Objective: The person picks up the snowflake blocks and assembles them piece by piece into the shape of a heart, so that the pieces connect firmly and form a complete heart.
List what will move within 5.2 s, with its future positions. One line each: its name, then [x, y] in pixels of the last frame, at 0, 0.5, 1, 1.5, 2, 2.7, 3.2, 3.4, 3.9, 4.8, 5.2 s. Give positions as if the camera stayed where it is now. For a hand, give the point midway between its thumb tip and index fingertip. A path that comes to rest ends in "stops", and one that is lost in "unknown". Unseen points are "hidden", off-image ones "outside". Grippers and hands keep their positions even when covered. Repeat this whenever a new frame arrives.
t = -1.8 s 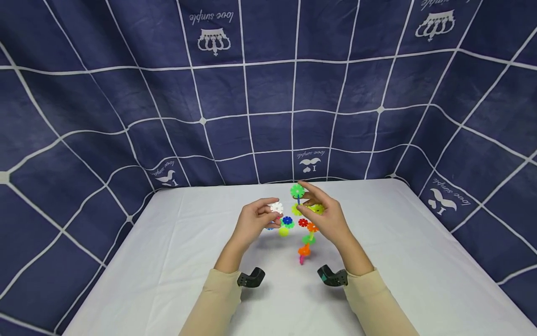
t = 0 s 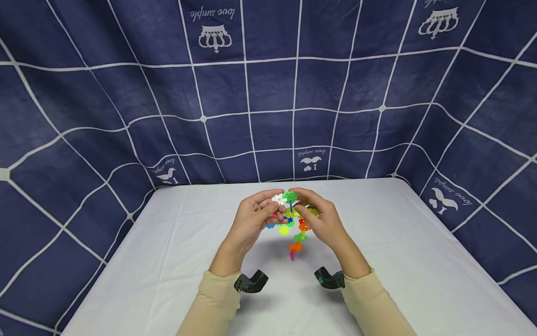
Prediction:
multicolored snowflake block chain: [304, 225] [308, 224] [307, 224] [309, 226] [310, 227] [312, 227] stops
white snowflake block: [280, 200] [292, 197] [294, 195] [296, 195] [296, 195] [296, 198] [299, 201] [299, 200] [298, 201] [295, 208] [296, 206]
light blue snowflake block: [270, 226] [270, 226] [270, 226] [269, 223] [271, 229] [270, 229] [271, 211] [275, 204] [280, 202] [286, 206] [288, 204]
left hand: [279, 200] [280, 197] [267, 209] [268, 221] [268, 229] [269, 232] [271, 216] [274, 207] [280, 201] [286, 209] [286, 206]
right hand: [290, 201] [302, 199] [304, 197] [305, 196] [305, 197] [304, 199] [308, 201] [307, 199] [299, 204] [295, 211] [294, 209]

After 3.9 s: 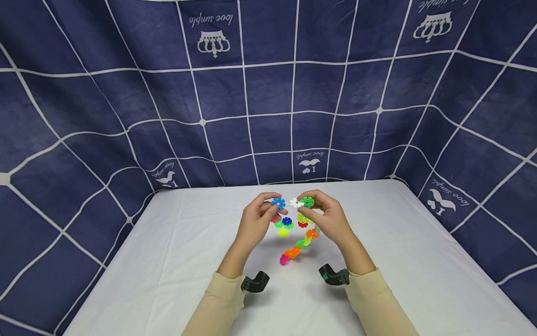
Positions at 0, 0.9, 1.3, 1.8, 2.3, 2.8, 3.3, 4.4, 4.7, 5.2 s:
light blue snowflake block: [278, 203] [284, 206] [285, 205] stops
yellow snowflake block: [284, 232] [284, 232] [284, 232] [284, 232] [284, 232] [284, 236] [284, 240] [276, 209] [276, 203] [277, 203]
left hand: [278, 203] [285, 211] [284, 208] [279, 211] [281, 229] [282, 236] [283, 240] [275, 211] [274, 202] [277, 202]

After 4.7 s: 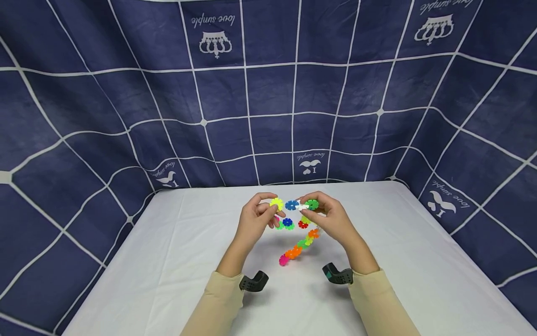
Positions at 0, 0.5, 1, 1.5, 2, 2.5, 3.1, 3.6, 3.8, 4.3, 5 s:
yellow snowflake block: [277, 203] [278, 204] [283, 205] [282, 204] [285, 204] stops
pink snowflake block: [276, 220] [276, 220] [276, 220] [276, 220] [276, 220] [276, 220] [276, 220] [273, 223] [270, 226] [269, 230] [271, 211]
left hand: [275, 202] [278, 203] [282, 205] [283, 206] [282, 203] [270, 207] [266, 220] [272, 224] [270, 227] [267, 234] [271, 214]

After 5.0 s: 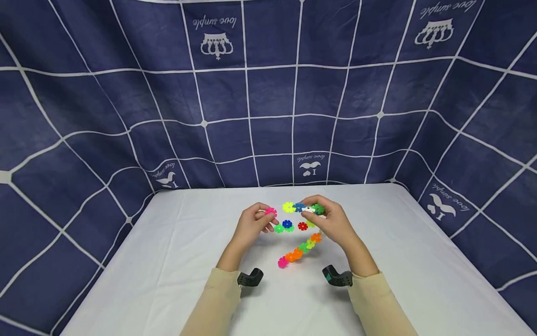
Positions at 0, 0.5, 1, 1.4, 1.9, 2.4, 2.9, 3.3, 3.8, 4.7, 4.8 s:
pink snowflake block: [271, 212] [275, 207] [279, 206] [282, 208] [282, 207] [283, 207] [288, 203] stops
left hand: [271, 215] [277, 207] [281, 209] [283, 210] [283, 210] [284, 208] [278, 212] [278, 224] [279, 231] [275, 238] [274, 237]

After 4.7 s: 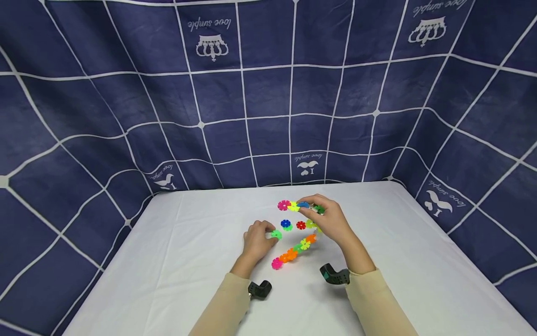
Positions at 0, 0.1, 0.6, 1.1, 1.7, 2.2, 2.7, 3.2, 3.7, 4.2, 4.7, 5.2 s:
light blue snowflake block: [304, 204] [304, 205] [305, 205] [305, 206] [303, 207] [307, 208] [305, 209] [308, 209] [313, 208] stops
yellow snowflake block: [294, 206] [294, 207] [295, 207] [294, 207] [293, 208] [297, 208] [296, 208] [298, 208] [304, 208] stops
pink snowflake block: [284, 205] [284, 205] [285, 205] [284, 206] [283, 206] [288, 206] [286, 206] [288, 207] [295, 205] stops
green snowflake block: [276, 234] [276, 234] [274, 216] [272, 205] [271, 204] [277, 204] [275, 203] [277, 204] [284, 204] stops
left hand: [273, 238] [272, 237] [271, 219] [270, 203] [273, 202] [277, 204] [277, 203] [279, 204] [274, 208] [279, 223] [284, 226] [284, 234]

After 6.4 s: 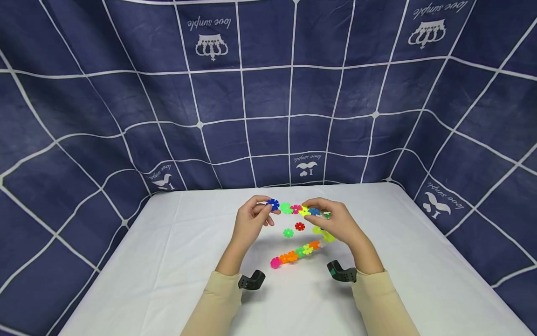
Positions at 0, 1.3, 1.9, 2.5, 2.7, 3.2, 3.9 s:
pink snowflake block: [296, 209] [295, 209] [296, 209] [297, 209] [302, 213] [302, 213] [306, 213]
green snowflake block: [286, 208] [286, 208] [287, 208] [287, 208] [293, 215] [293, 215] [297, 214]
dark blue snowflake block: [273, 204] [276, 207] [277, 206] [279, 207] [285, 211] stops
left hand: [270, 205] [272, 208] [273, 208] [275, 209] [281, 213] stops

